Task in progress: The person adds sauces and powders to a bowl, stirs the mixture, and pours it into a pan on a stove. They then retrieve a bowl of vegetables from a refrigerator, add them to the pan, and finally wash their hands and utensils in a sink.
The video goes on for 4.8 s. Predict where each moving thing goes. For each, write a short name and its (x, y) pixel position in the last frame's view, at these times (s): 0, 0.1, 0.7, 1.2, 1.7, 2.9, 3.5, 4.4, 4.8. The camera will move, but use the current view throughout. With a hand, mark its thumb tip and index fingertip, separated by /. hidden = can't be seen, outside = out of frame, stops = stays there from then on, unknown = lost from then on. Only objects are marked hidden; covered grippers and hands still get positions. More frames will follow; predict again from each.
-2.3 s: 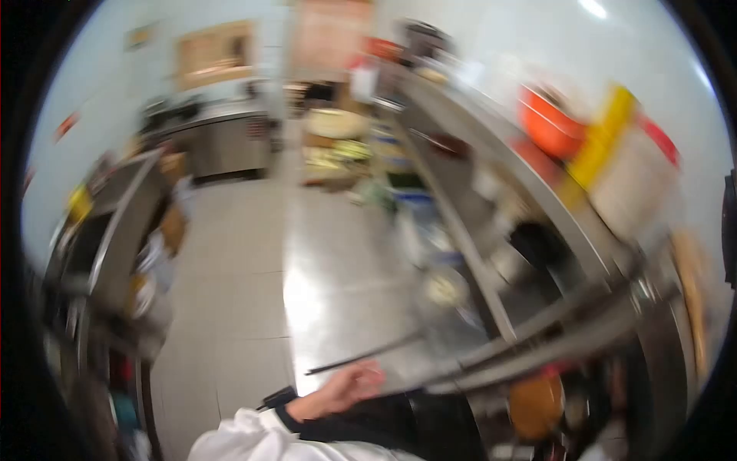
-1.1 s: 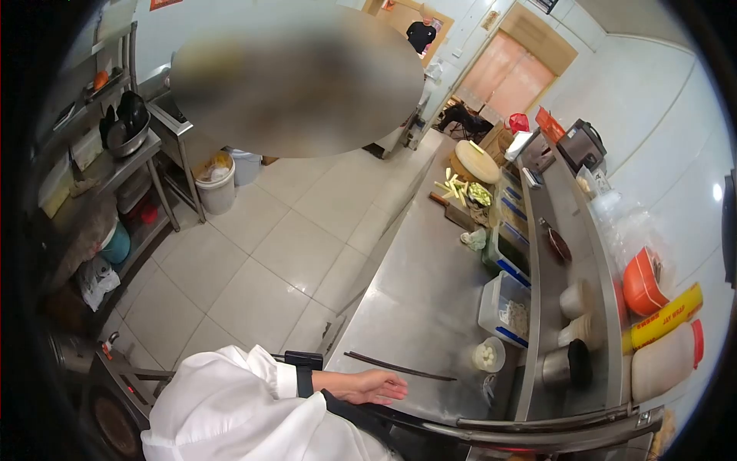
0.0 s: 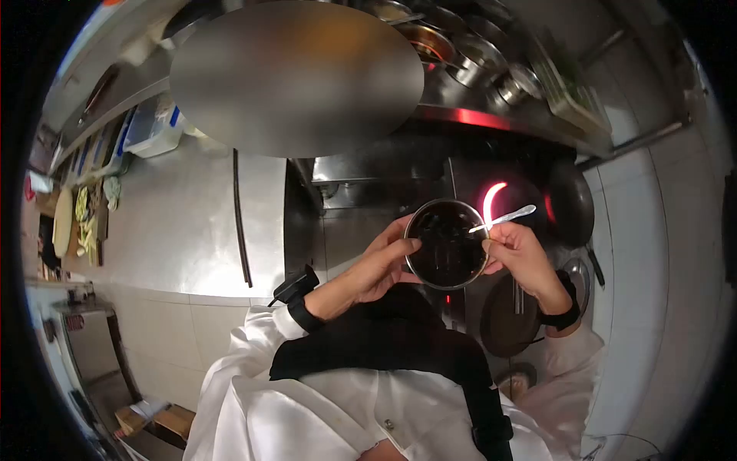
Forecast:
small steel bowl of dark sauce: (446, 243) (460, 250) (514, 212) (521, 196) (508, 198) (516, 134) outside (321, 9) (321, 9)
short steel sauce spoon: (502, 219) (513, 229) (589, 220) (559, 209) hidden (554, 127) outside outside outside
small steel bowl of beige powder: hidden hidden hidden hidden hidden (389, 10) (389, 10) (391, 25) outside
left hand: (422, 241)/(430, 219) (436, 248)/(441, 225) (500, 212)/(492, 195) (509, 191)/(501, 177) (500, 190)/(494, 180) (501, 127)/(469, 115) (312, 146)/(327, 139) (337, 118)/(353, 108) (349, 94)/(366, 89)
right hand: (492, 240)/(485, 243) (509, 236)/(499, 237) (592, 242)/(584, 242) (588, 224)/(579, 227) (578, 233)/(574, 231) (548, 148)/(540, 158) outside (404, 11)/(408, 9) outside

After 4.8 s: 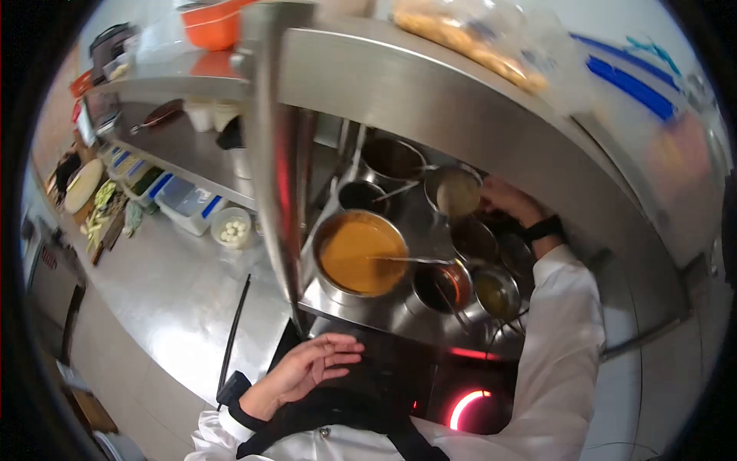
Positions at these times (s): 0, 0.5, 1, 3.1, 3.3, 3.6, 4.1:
small steel bowl of beige powder: (453, 191) (431, 364) (366, 346) hidden (340, 408) (342, 440) outside
left hand: (335, 349)/(353, 342) (413, 359)/(422, 345) (356, 352)/(364, 339) unknown
right hand: (478, 190)/(477, 196) (516, 327)/(510, 325) (543, 234)/(542, 236) unknown

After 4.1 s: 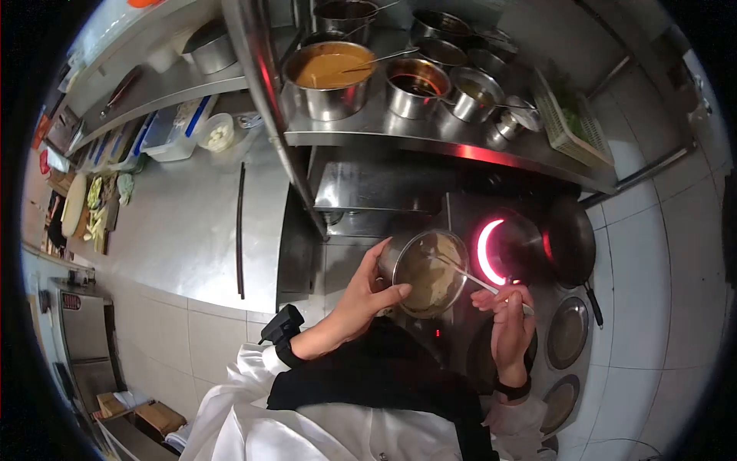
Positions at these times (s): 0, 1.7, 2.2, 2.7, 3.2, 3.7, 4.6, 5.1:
small steel bowl of beige powder: (425, 273) (483, 281) (434, 268) (241, 280) (353, 27) (368, 34) stops
long steel seasoning spoon: (478, 281) (552, 264) (523, 217) hidden hidden hidden hidden hidden
steel bowl of brown powder: (441, 54) (441, 54) (441, 54) (441, 54) (441, 54) (441, 54) (431, 36) hidden
left hand: (407, 287)/(393, 241) (470, 280)/(464, 272) (403, 258)/(411, 255) (248, 280)/(277, 251) (232, 197)/(255, 185) (261, 195)/(275, 186) (272, 187)/(287, 180) unknown
right hand: (518, 294)/(496, 299) (564, 285)/(565, 284) (562, 234)/(552, 241) (326, 227)/(334, 222) (403, 26)/(415, 33) (390, 30)/(400, 33) (457, 28)/(457, 28) unknown

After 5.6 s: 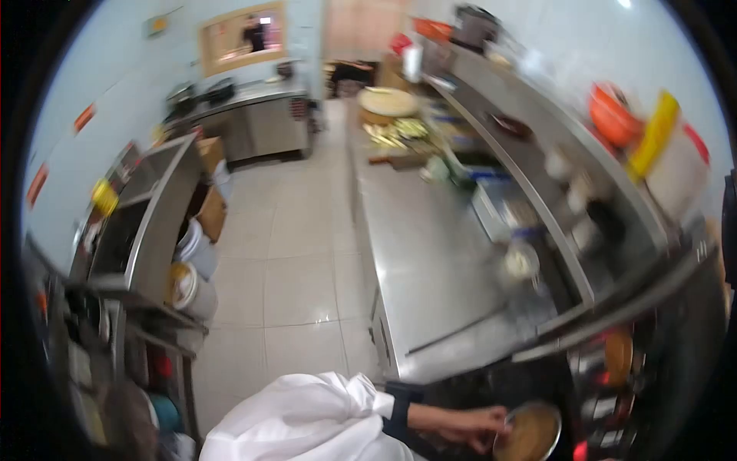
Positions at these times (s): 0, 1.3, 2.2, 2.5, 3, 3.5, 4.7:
steel bowl of brown powder: hidden outside outside outside outside outside (645, 383)

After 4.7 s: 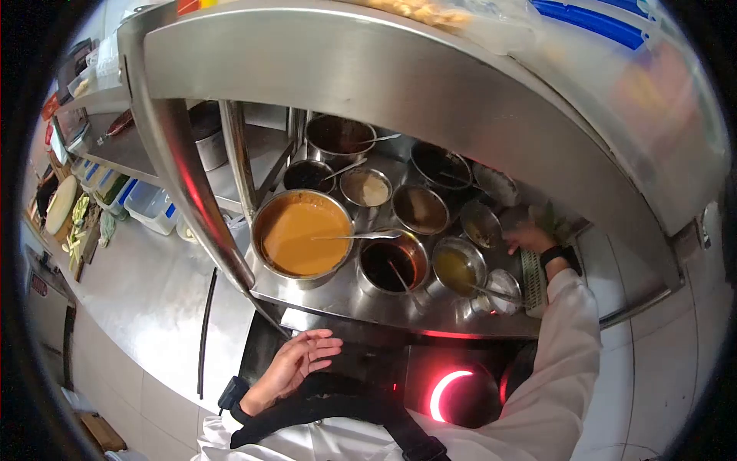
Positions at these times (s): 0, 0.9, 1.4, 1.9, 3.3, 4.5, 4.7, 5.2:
long steel seasoning spoon: hidden hidden hidden (404, 449) (499, 434) (583, 271) hidden hidden
steel bowl of yellow powder: (481, 225) (518, 318) (370, 421) (378, 434) (456, 410) (557, 253) (524, 236) (501, 239)
left hand: (314, 343)/(327, 334) (351, 394)/(368, 369) (329, 431)/(342, 401) (348, 445)/(354, 411) (445, 415)/(441, 405) (328, 404)/(343, 399) (298, 412)/(311, 406) (292, 409)/(307, 405)
right hand: (503, 236)/(507, 244) (550, 330)/(556, 326) outside outside (528, 454)/(514, 451) (581, 271)/(579, 279) (551, 242)/(549, 249) (555, 270)/(550, 273)

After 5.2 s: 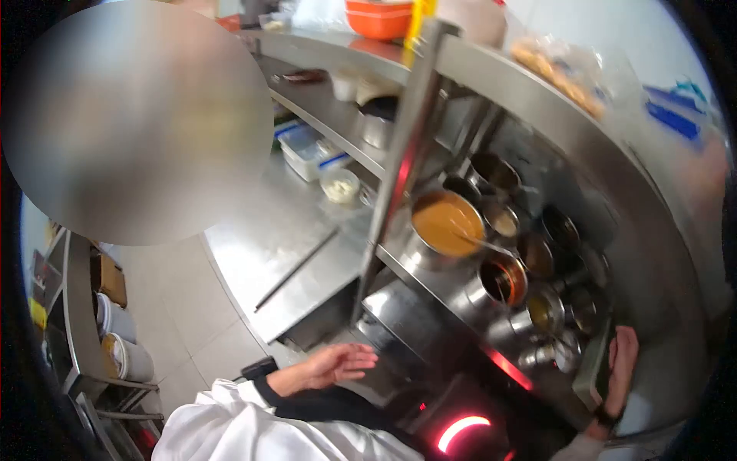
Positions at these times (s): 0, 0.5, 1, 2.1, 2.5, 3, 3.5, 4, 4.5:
large steel pot of orange-brown sauce: (444, 228) (444, 228) (446, 231) (404, 357) (430, 392) (451, 420) (482, 444) (481, 439) (443, 399)
long steel sauce ladle: (484, 244) (484, 244) (492, 251) (413, 370) (445, 428) (467, 457) outside outside outside
left hand: (357, 345)/(371, 350) (384, 303)/(392, 309) (383, 279)/(396, 285) (368, 340)/(386, 321) (402, 373)/(418, 353) (432, 407)/(442, 383) (463, 436)/(468, 412) (463, 434)/(472, 417) (426, 398)/(434, 395)
right hand: (616, 329)/(611, 334) (449, 252)/(441, 254) (445, 260)/(446, 251) (419, 375)/(413, 374) (447, 459)/(441, 456) outside outside outside outside

